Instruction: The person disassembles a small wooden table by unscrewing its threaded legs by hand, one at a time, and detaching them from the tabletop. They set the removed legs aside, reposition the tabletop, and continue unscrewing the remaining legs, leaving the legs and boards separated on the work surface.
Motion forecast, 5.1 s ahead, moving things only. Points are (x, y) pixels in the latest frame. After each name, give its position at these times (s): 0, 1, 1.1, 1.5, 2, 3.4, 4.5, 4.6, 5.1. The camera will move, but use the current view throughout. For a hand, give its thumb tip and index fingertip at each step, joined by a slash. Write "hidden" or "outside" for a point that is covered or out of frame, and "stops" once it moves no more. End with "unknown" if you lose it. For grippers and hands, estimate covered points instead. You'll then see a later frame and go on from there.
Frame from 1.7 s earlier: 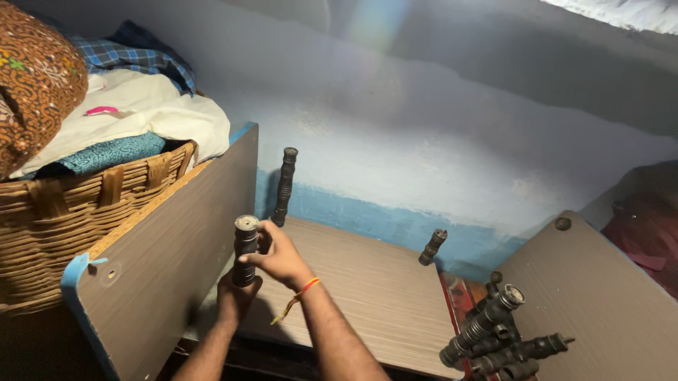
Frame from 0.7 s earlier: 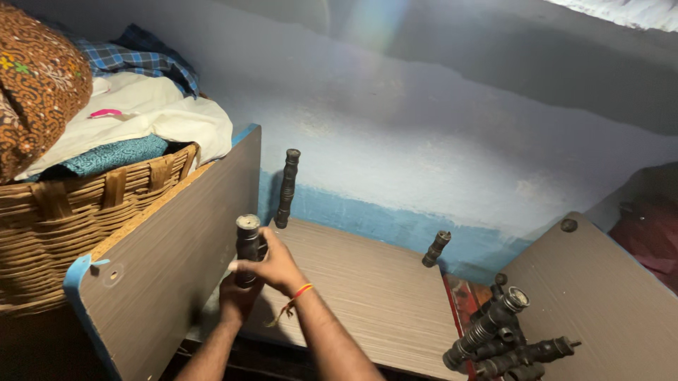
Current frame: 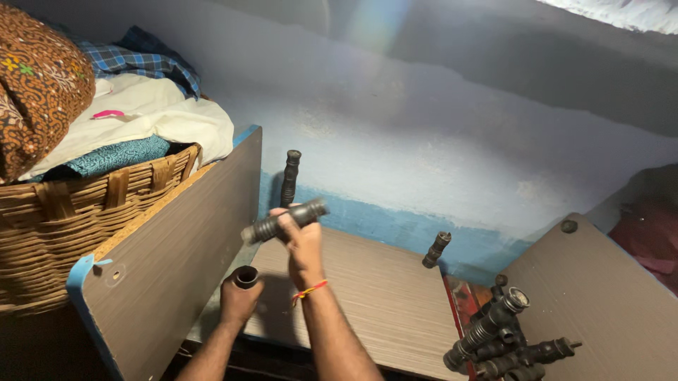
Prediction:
black turned leg segment: (284, 221) (291, 316) (281, 317) (207, 312) (214, 300) hidden hidden hidden hidden
left hand: (261, 278)/(256, 277) (252, 302)/(216, 299) (259, 324)/(244, 331) (228, 333)/(203, 331) (223, 317)/(200, 312) (240, 344)/(207, 320) (263, 290)/(253, 277) (261, 289)/(252, 277) (254, 296)/(250, 290)
right hand: (282, 219)/(290, 209) (290, 312)/(287, 304) (280, 317)/(281, 302) (288, 313)/(294, 301) (299, 321)/(302, 312) (302, 324)/(302, 314) (228, 289)/(241, 269) (233, 288)/(239, 268) (231, 288)/(256, 254)

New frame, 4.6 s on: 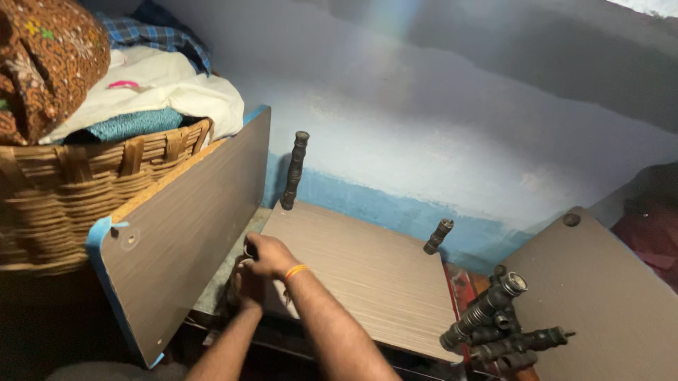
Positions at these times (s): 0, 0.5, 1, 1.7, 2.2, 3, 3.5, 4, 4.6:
left hand: (267, 268)/(259, 256) (260, 274)/(256, 269) (275, 278)/(247, 267) (509, 327)/(512, 290) (515, 299)/(502, 294) (524, 319)/(529, 293) (545, 305)/(540, 291) (529, 319)/(534, 287) (506, 310)/(494, 282)
right hand: (242, 264)/(248, 245) (240, 262)/(266, 232) (479, 325)/(504, 328) (447, 327)/(459, 329) (447, 330)/(449, 335) (453, 324)/(463, 328) (451, 325)/(460, 327) (454, 325)/(464, 325) (459, 322)/(468, 321)

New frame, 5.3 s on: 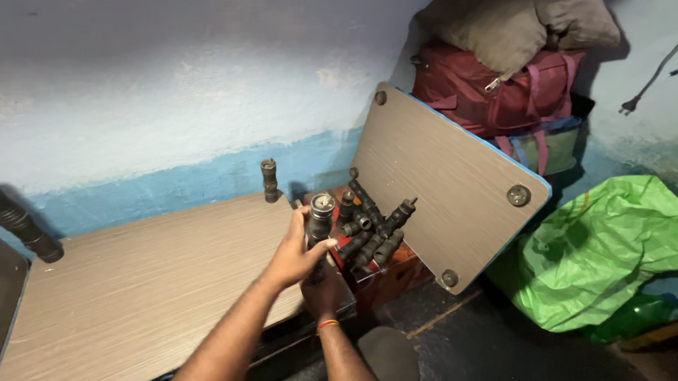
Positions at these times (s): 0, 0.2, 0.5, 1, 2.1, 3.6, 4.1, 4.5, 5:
black turned leg segment: (320, 223) (322, 221) (324, 218) (317, 219) (231, 289) (383, 233) (230, 318) (173, 377) outside
left hand: (335, 242)/(316, 211) (330, 242)/(305, 223) (331, 246)/(307, 226) (332, 244)/(308, 216) (200, 281)/(239, 295) (278, 295)/(258, 275) (200, 317)/(210, 309) outside/(140, 372) outside
right hand: (305, 268)/(315, 262) (304, 268)/(316, 263) (303, 266)/(318, 262) (304, 266)/(315, 263) (324, 272)/(342, 265) (388, 248)/(392, 240) (257, 336)/(257, 317) outside/(199, 359) outside

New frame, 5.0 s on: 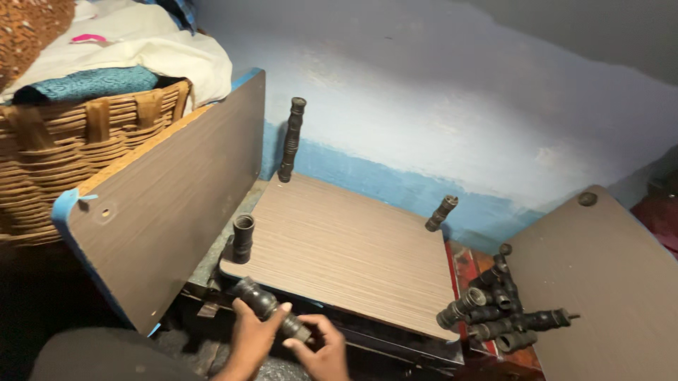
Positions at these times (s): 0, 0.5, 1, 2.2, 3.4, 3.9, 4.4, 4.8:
black turned leg segment: (270, 309) (212, 254) (219, 250) hidden hidden hidden hidden hidden
left hand: (287, 305)/(253, 301) (215, 268)/(203, 254) (219, 267)/(212, 253) (264, 226)/(252, 226) (318, 128)/(306, 107) (304, 116)/(302, 122) (309, 139)/(295, 127) (312, 140)/(293, 128)
right hand: (285, 342)/(298, 320) (284, 356)/(283, 345) (282, 365)/(283, 358) (358, 290)/(370, 280) (339, 254)/(361, 236) stops

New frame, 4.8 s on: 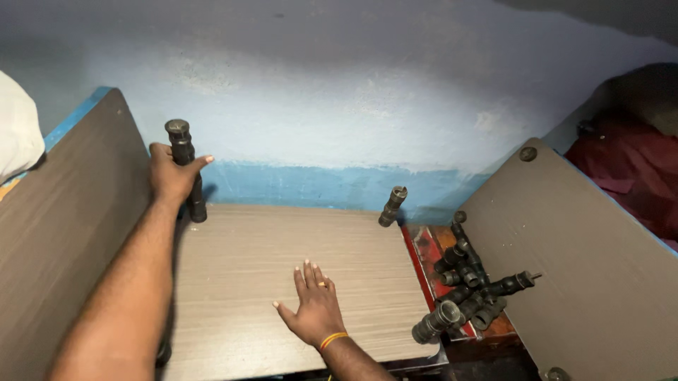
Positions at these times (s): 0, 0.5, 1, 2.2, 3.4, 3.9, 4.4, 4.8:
black turned leg segment: (184, 151) (182, 157) (186, 150) (126, 104) (109, 351) (111, 359) (108, 358) (115, 364)
left hand: (205, 165)/(173, 156) (204, 182)/(185, 164) (207, 177)/(178, 164) (161, 142)/(105, 122) outside outside outside outside/(96, 356)

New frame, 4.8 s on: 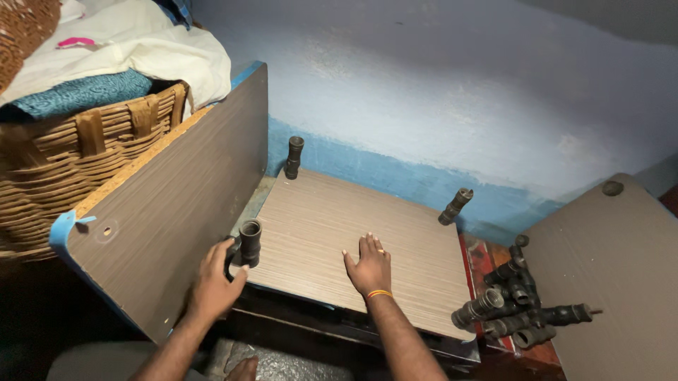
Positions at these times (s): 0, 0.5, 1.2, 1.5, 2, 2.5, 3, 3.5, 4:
wooden board with corner leg stubs: (355, 247) (355, 247) (355, 247) (355, 247) (359, 249) (354, 247) (356, 249) (361, 243) (366, 234)
left hand: (242, 266)/(230, 242) (271, 237)/(264, 238) (265, 236)/(254, 240) (246, 272)/(222, 262) (253, 274)/(226, 260) (251, 273)/(239, 279) (254, 274)/(250, 272) (258, 271)/(256, 266) (267, 253)/(268, 251)
right hand: (346, 253)/(363, 237) (344, 271)/(363, 248) (370, 311)/(378, 292) (482, 319)/(521, 327) (460, 304)/(466, 315) (459, 304)/(471, 314) (457, 310)/(468, 320) (463, 310)/(471, 308) (466, 308)/(474, 309)

